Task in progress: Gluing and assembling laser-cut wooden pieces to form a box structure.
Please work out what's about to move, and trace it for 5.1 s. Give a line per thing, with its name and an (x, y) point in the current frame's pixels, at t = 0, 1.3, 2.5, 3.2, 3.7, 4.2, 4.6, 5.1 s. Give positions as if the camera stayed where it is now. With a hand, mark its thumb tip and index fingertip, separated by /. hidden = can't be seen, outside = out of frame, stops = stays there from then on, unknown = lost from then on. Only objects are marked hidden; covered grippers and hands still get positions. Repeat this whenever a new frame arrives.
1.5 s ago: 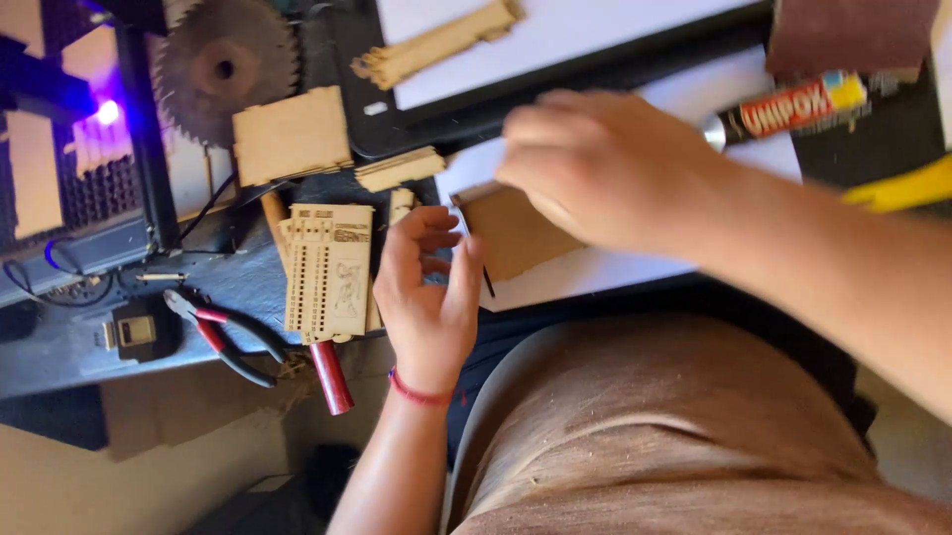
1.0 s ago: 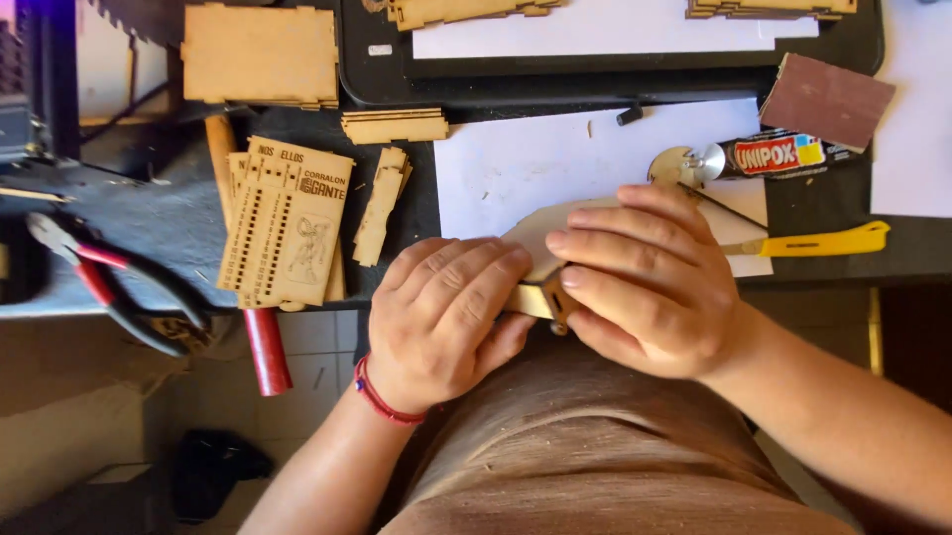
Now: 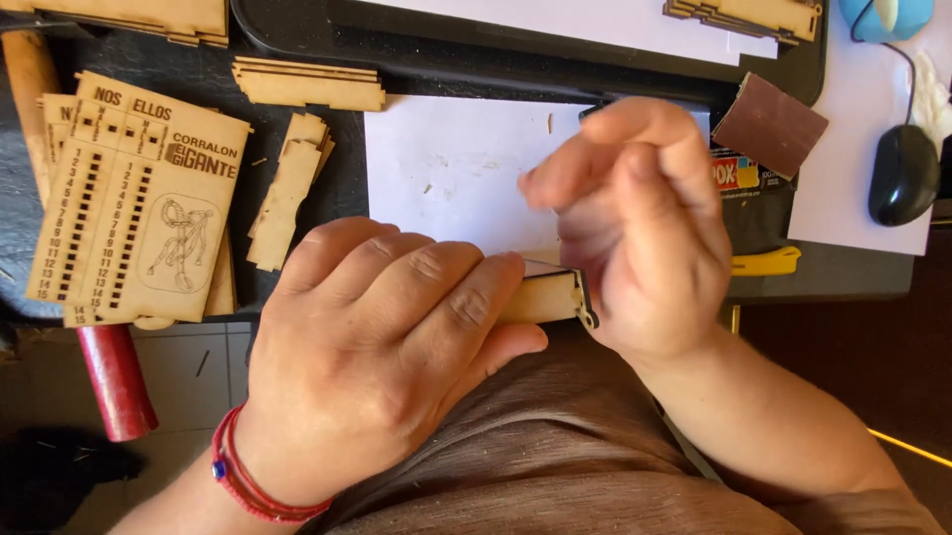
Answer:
wooden box panel with attached side wall: (550, 269) (540, 257) (552, 250) (557, 264) (537, 216) (478, 228) (466, 226) (461, 230)
short tabbed wooden strip: (524, 300) (531, 290) (530, 271) (533, 283) (503, 195) (421, 169) (412, 176) hidden
left hand: (546, 330)/(511, 261) (514, 300)/(528, 268) (512, 289)/(526, 253) (519, 316)/(543, 266) (509, 241)/(505, 169) (422, 192)/(424, 178) (412, 184)/(394, 212) (404, 184)/(408, 195)
right hand: (641, 169)/(598, 148) (579, 310)/(581, 257) (597, 297)/(603, 258) (589, 300)/(608, 270) (517, 231)/(536, 181) (502, 175)/(522, 194) (526, 177)/(495, 180) (514, 186)/(470, 154)

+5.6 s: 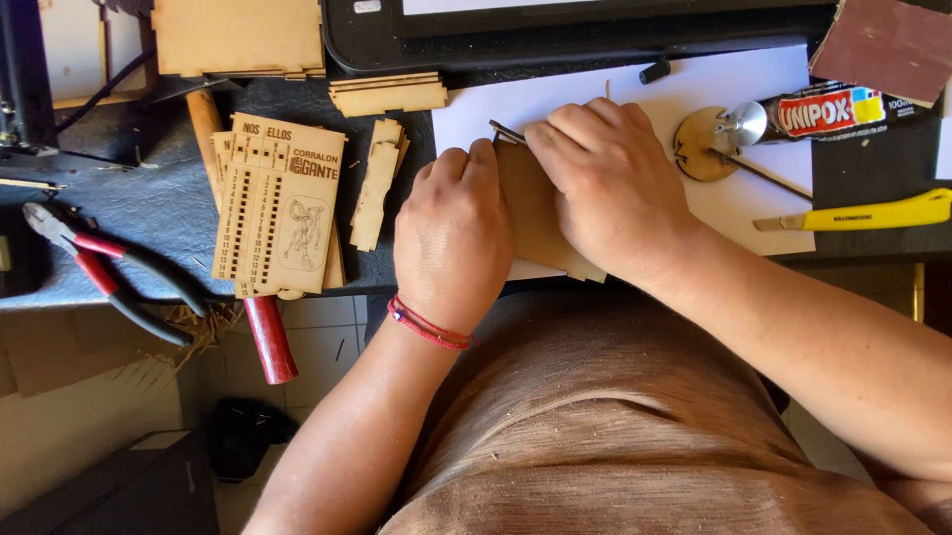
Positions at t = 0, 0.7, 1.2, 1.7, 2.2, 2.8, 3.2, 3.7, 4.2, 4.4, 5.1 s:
wooden box panel with attached side wall: (533, 208) (605, 148) (593, 144) (596, 139) (592, 129) (585, 147) (597, 167) (573, 169) (553, 148) (571, 104) (691, 168)
short tabbed wooden strip: hidden (556, 200) (580, 184) (593, 174) (592, 160) (539, 183) (535, 193) (528, 201) (514, 243) (481, 298) hidden
left hand: (478, 175)/(480, 149) (591, 211)/(562, 148) (582, 195)/(559, 134) (572, 186)/(550, 135) (575, 182)/(547, 125) (580, 212)/(472, 40) (581, 218)/(550, 135) (514, 212)/(451, 81) (473, 186)/(463, 93) (440, 199)/(376, 117) (387, 307)/(393, 322)
right hand: (576, 158)/(536, 137) (609, 161)/(597, 106) (626, 181)/(578, 110) (631, 169)/(578, 118) (608, 157)/(574, 107) (604, 178)/(570, 117) (597, 203)/(606, 114) (594, 143)/(574, 140) (564, 142)/(561, 135) (592, 113)/(619, 139) (691, 159)/(688, 156)

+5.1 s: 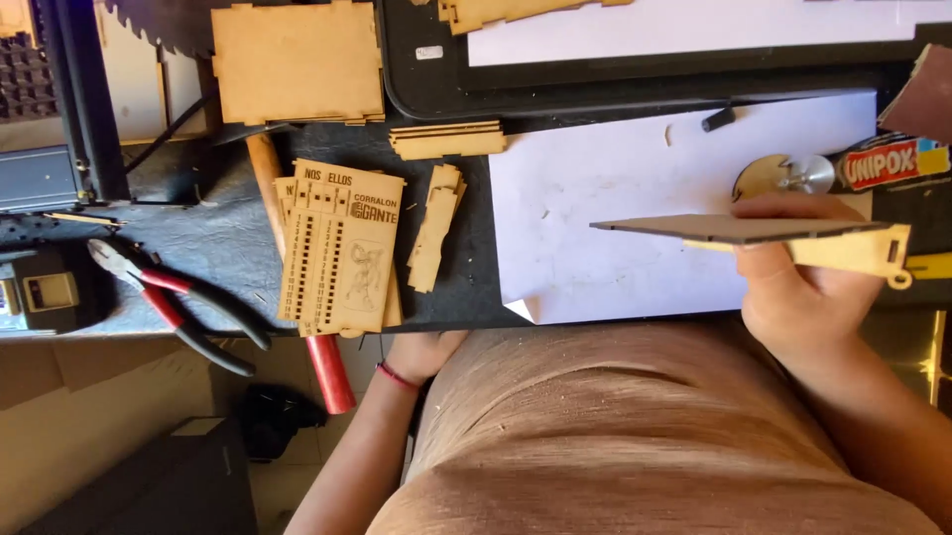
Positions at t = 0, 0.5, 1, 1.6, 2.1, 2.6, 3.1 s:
wooden box panel with attached side wall: (744, 232) (730, 221) (682, 213) (647, 262) (640, 266) (635, 255) (600, 275)
short tabbed wooden strip: hidden hidden (438, 387) (544, 405) (607, 337) (622, 332) (545, 258)
left hand: (428, 337)/(432, 348) (460, 308)/(443, 325) (435, 394)/(425, 376) (510, 425)/(499, 346) (560, 365)/(527, 276) (574, 366)/(539, 283) (484, 269)/(521, 256)
right hand: (745, 224)/(740, 219) (729, 228)/(749, 240) (709, 224)/(723, 233) (665, 270)/(688, 287) (666, 258)/(698, 289) (654, 253)/(691, 289) (618, 243)/(668, 245)

